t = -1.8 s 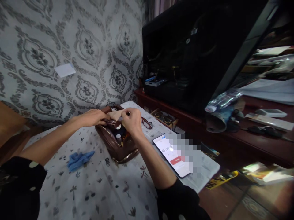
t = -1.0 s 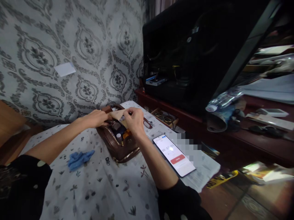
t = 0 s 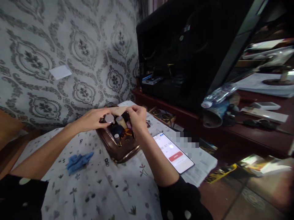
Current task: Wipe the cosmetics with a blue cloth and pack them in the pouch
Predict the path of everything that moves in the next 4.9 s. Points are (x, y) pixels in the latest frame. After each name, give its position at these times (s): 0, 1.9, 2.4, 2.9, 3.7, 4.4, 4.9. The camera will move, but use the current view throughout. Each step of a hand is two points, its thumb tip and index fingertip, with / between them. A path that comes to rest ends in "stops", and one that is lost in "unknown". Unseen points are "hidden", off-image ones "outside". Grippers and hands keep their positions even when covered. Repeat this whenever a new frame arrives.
brown leather pouch: (117, 139) (117, 139) hidden hidden (117, 138) (115, 136) (112, 136)
beige cosmetic tube: (119, 111) (117, 110) (114, 122) (113, 123) stops
right hand: (127, 109)/(126, 113) (128, 108)/(127, 112) (122, 123)/(120, 127) (121, 125)/(119, 119) (119, 115)/(120, 111) (115, 123)/(116, 121) (115, 123)/(117, 121)

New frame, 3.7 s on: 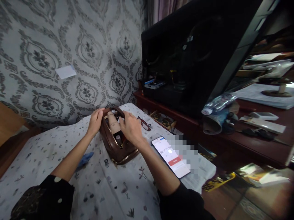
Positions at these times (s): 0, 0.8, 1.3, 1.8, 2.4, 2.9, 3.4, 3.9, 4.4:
left hand: (101, 110)/(106, 109) (112, 113)/(111, 116) unknown
right hand: (121, 116)/(123, 113) (117, 124)/(118, 123) (118, 125)/(119, 123) (118, 125)/(119, 123) (118, 126)/(119, 124) (118, 125)/(118, 124) (118, 125)/(118, 124) (118, 126)/(118, 124) (112, 126)/(116, 123)

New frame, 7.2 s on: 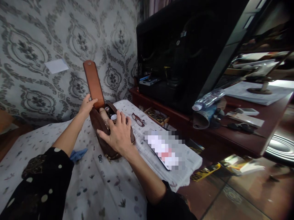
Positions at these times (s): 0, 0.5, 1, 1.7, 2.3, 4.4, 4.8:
left hand: (98, 100)/(96, 95) (100, 104)/(101, 98) (101, 113)/(110, 103) (101, 114)/(109, 105) (98, 114)/(106, 103) (108, 103)/(105, 103) (105, 98)/(102, 100)
right hand: (97, 130)/(108, 114) (98, 130)/(109, 113) (97, 131)/(108, 114) (113, 134)/(129, 114) (102, 132)/(112, 116) (107, 128)/(114, 117) (107, 129)/(114, 118)

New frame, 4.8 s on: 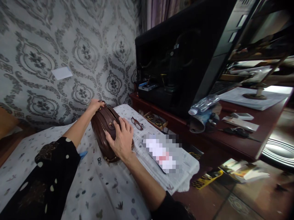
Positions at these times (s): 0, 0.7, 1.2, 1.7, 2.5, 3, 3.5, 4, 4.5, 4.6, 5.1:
left hand: (106, 103)/(102, 104) (96, 108)/(91, 110) (99, 108)/(96, 109) (106, 105)/(102, 108) (97, 109)/(93, 113) unknown

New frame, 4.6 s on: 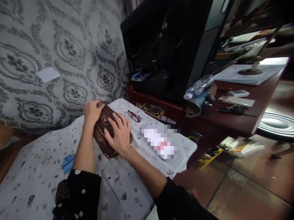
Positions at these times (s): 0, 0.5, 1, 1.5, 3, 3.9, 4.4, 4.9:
left hand: (103, 105)/(102, 105) (103, 103)/(101, 107) (91, 111)/(89, 111) (92, 116)/(88, 121) (91, 119)/(85, 124) (109, 120)/(108, 113) (115, 132)/(110, 111) (114, 132)/(111, 112)
right hand: (106, 129)/(107, 119) (105, 128)/(106, 119) (107, 129)/(110, 118) (107, 128)/(109, 119) (114, 135)/(121, 121) (119, 130)/(126, 118) (123, 125)/(122, 121) (122, 125)/(122, 123)

